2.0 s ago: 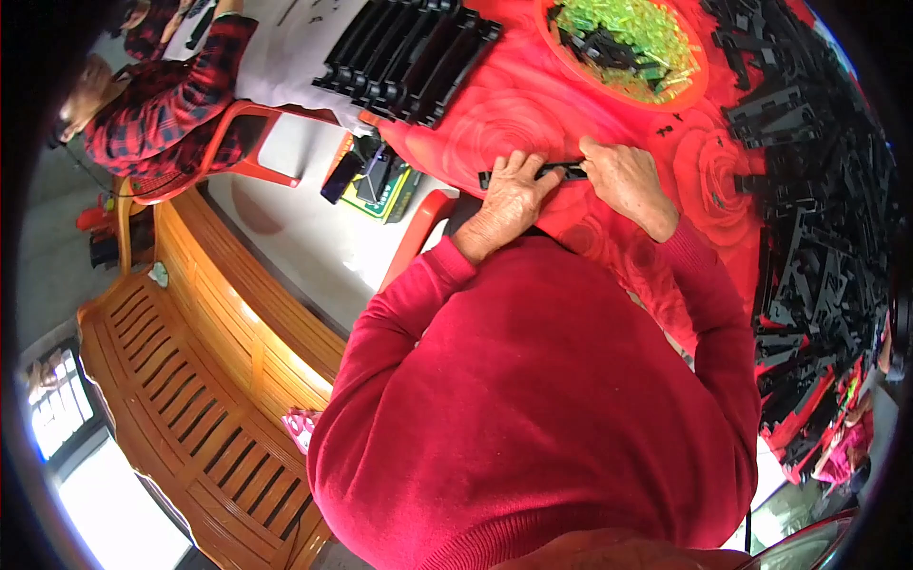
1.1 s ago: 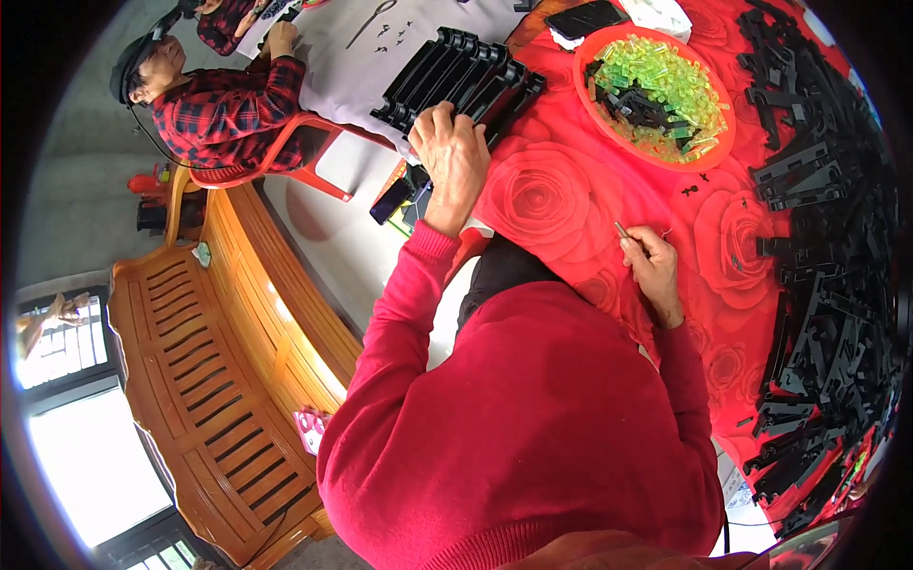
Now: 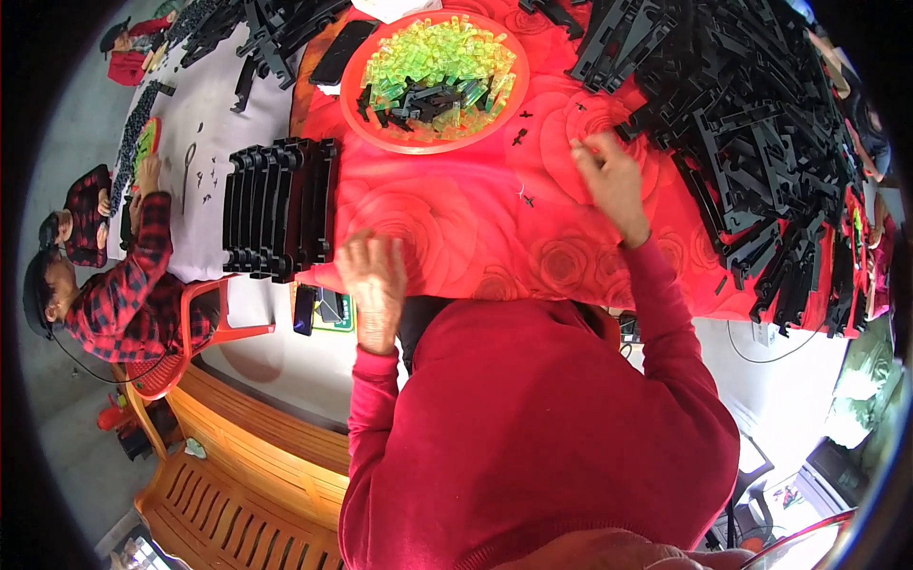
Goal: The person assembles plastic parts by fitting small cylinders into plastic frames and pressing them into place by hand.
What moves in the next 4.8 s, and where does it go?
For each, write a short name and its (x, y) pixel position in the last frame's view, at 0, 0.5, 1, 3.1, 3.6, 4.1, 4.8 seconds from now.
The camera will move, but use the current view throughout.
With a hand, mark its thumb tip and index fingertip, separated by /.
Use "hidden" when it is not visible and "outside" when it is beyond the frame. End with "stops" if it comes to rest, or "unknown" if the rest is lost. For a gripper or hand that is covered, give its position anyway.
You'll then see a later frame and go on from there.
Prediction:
long black plastic frame: hidden hidden (666, 159) (440, 212) (441, 214) (432, 214) (442, 217)
thin metal rod tool: (588, 151) (622, 134) (653, 156) hidden (473, 47) (456, 231) (458, 213)
left hand: (391, 242)/(381, 235) (428, 263)/(422, 259) (451, 258)/(447, 254) (425, 236)/(390, 210) (432, 238)/(405, 219) (439, 252)/(421, 236) (438, 242)/(422, 228)
right hand: (576, 152)/(588, 151) (617, 136)/(632, 124) (644, 153)/(670, 146) (441, 58)/(425, 48) (468, 51)/(468, 36) (463, 236)/(460, 221) (459, 210)/(459, 203)

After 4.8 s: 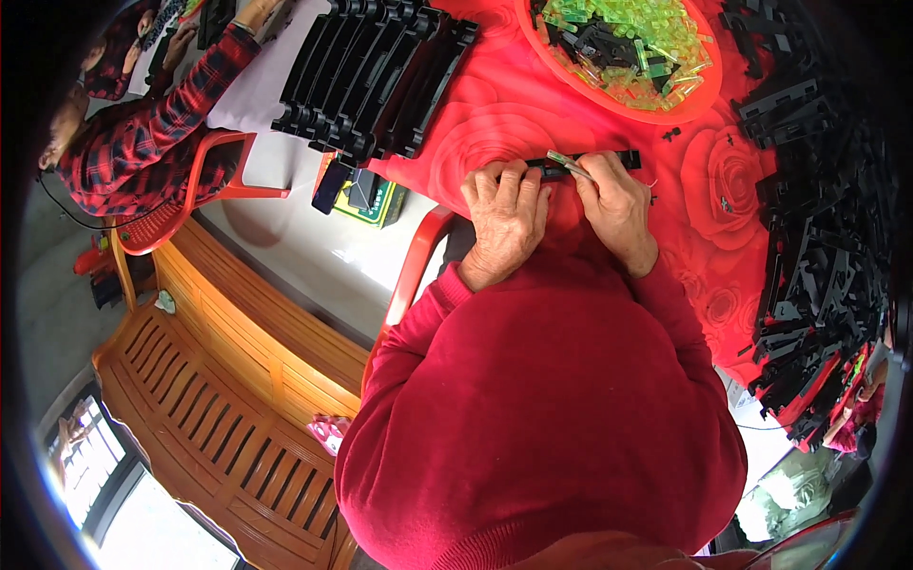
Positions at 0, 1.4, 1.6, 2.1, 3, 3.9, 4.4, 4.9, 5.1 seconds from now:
thin metal rod tool: (579, 172) (584, 178) (590, 177) (598, 177) (603, 189) (588, 163) (580, 164) (587, 155) (641, 151)
left hand: (541, 188)/(535, 168) (544, 188)/(538, 168) (546, 190)/(544, 166) (542, 188)/(543, 169) (538, 184)/(527, 147) (543, 184)/(532, 148) (547, 185)/(537, 148) (548, 182)/(538, 150) (543, 190)/(529, 159)
right hand: (582, 169)/(587, 164) (583, 181)/(586, 156) (586, 177)/(590, 156) (593, 179)/(594, 165) (596, 190)/(598, 178) (569, 160)/(575, 158) (562, 162)/(576, 159) (564, 160)/(574, 160) (620, 144)/(617, 141)

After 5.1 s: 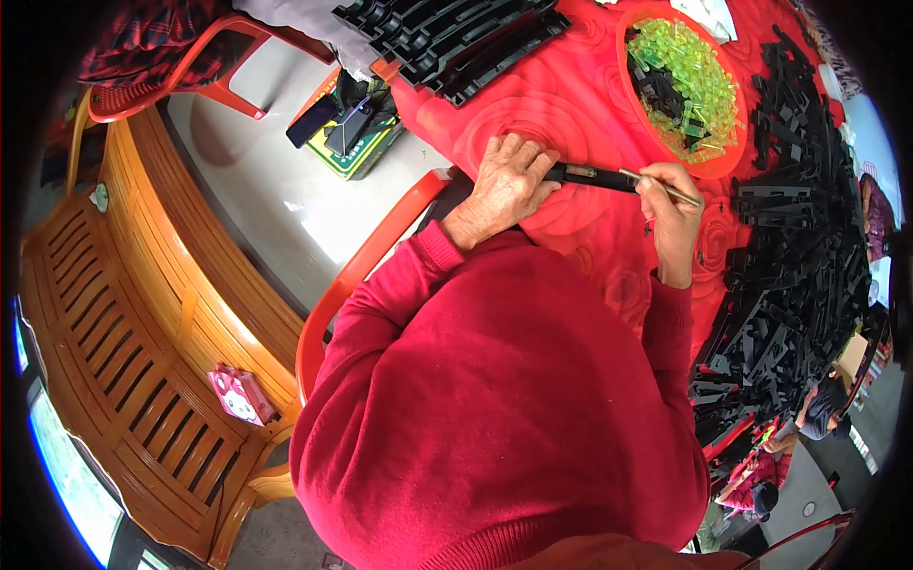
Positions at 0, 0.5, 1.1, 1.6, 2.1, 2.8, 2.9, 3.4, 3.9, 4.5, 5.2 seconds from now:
long black plastic frame: (579, 174) (576, 174) (607, 192) (600, 191) (594, 182) (568, 166) (571, 168) stops
thin metal rod tool: (660, 187) (625, 231) (623, 236) (633, 204) (621, 195) (622, 212) (624, 215) (630, 194) (607, 171) (606, 172) (580, 179)
small translucent green cylinder: (579, 171) (577, 170) (596, 188) hidden hidden (566, 163) stops
left hand: (555, 188)/(555, 155) (558, 173)/(546, 158) (571, 196)/(560, 185) (573, 192)/(566, 182) (566, 184)/(564, 177) (547, 170)/(542, 158) (548, 177)/(544, 151) (533, 189)/(530, 158) (535, 191)/(533, 161) stops
right hand: (645, 174)/(643, 171) (646, 201)/(612, 224) (640, 198)/(615, 197) (601, 187)/(608, 179) (590, 176)/(605, 173) (624, 196)/(613, 196) (617, 201)/(613, 204) (615, 188)/(618, 185) (595, 165)/(602, 167) (594, 164)/(603, 170) (568, 169)/(577, 174)

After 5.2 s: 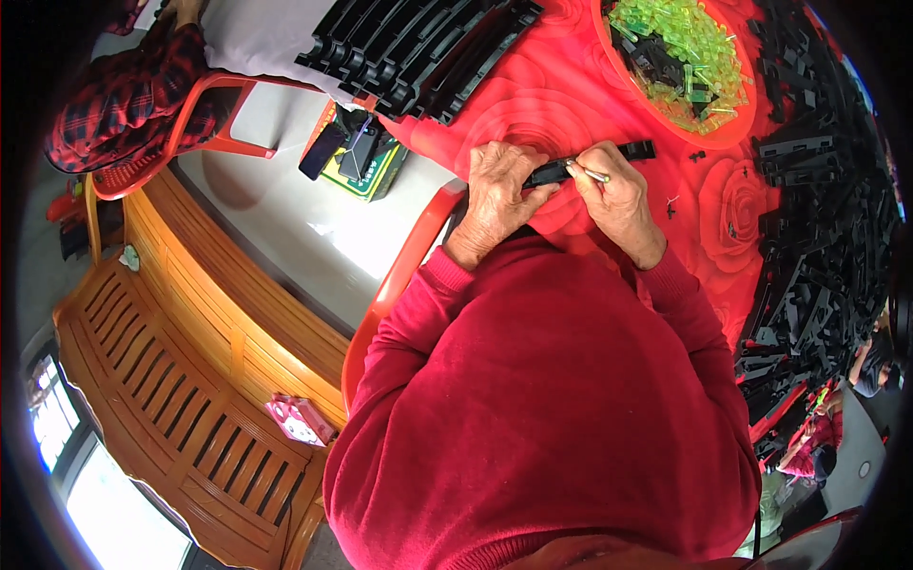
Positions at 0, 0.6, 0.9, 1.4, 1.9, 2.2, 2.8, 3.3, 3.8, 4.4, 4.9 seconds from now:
long black plastic frame: (575, 167) (567, 161) (564, 159) (566, 158) (557, 142) (555, 141) (554, 142) (559, 144) stops
thin metal rod tool: (589, 172) (676, 215) (657, 226) (652, 222) (750, 150) (681, 63) (626, 32) (631, 174) (623, 185) (629, 193) (711, 140)
small translucent green cylinder: (571, 159) (566, 159) (564, 158) (566, 157) (557, 140) (554, 139) (554, 140) (559, 141) (554, 141) (557, 148) (559, 147)
small translucent green cylinder: hidden hidden hidden hidden hidden hidden hidden (610, 167) (601, 186) (609, 194) (614, 188)
left hand: (551, 190)/(544, 160) (534, 186)/(527, 151) (549, 183)/(547, 162) (539, 181)/(548, 168) (527, 163)/(534, 147) (531, 162)/(535, 148) (533, 161)/(537, 151) (510, 174)/(513, 161) (524, 169)/(518, 138) (527, 177)/(523, 146) (532, 182)/(537, 170)
right hand: (575, 164)/(585, 168) (680, 198)/(670, 213) (662, 210)/(653, 221) (656, 199)/(640, 213) (737, 141)/(725, 143) (671, 59)/(675, 58) (635, 40)/(642, 35) (619, 174)/(627, 169) (612, 187)/(617, 177) (618, 196)/(622, 185) (701, 135)/(706, 130)

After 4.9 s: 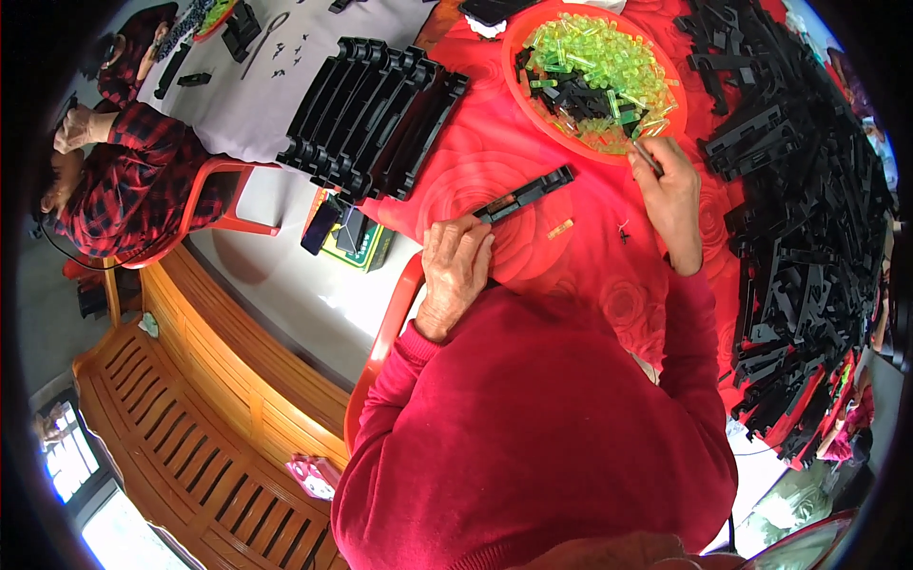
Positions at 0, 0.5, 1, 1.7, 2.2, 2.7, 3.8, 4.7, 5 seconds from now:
thin metal rod tool: (646, 157) (584, 90) (603, 96) (575, 242) (569, 228) (549, 186) (537, 193) (529, 192) (529, 189)
small black plastic cover: hidden hidden (581, 108) (545, 250) (535, 245) (505, 204) stops
left hand: (487, 238)/(486, 227) (485, 246)/(485, 235) (514, 232)/(514, 224) (525, 249)/(524, 255) (520, 254)/(511, 251) (483, 237)/(482, 216) (473, 236)/(490, 210) stops
right hand: (635, 156)/(639, 148) (586, 99)/(585, 87) (582, 95)/(588, 100) (556, 251)/(557, 256) (544, 234)/(552, 236) (521, 193)/(528, 194) (517, 195)/(529, 197) stops

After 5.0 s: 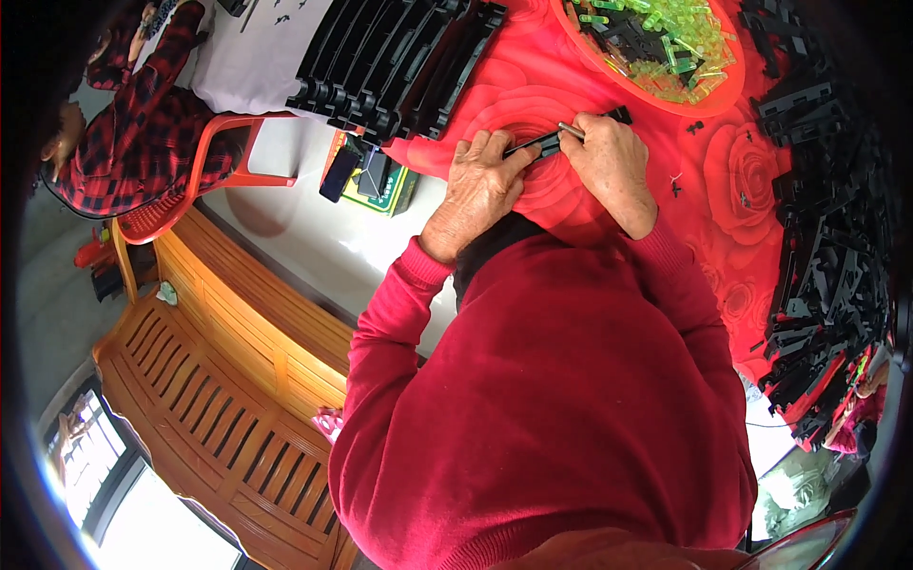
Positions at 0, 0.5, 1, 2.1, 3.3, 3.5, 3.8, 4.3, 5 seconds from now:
thin metal rod tool: (572, 130) (573, 136) (566, 135) (627, 133) (583, 147) (583, 146) (585, 143) (574, 141) (582, 143)
left hand: (516, 178)/(534, 152) (523, 176)/(537, 146) (517, 180)/(540, 143) (520, 175)/(544, 140) (538, 173)/(558, 148) (538, 174)/(562, 148) (540, 175)/(563, 148) stops
right hand: (561, 132)/(579, 137) (563, 140)/(575, 139) (561, 139)/(574, 136) (624, 135)/(618, 119) (596, 149)/(611, 139) (597, 146)/(610, 137) (594, 141)/(605, 134) (589, 139)/(596, 133) (592, 140)/(604, 134)

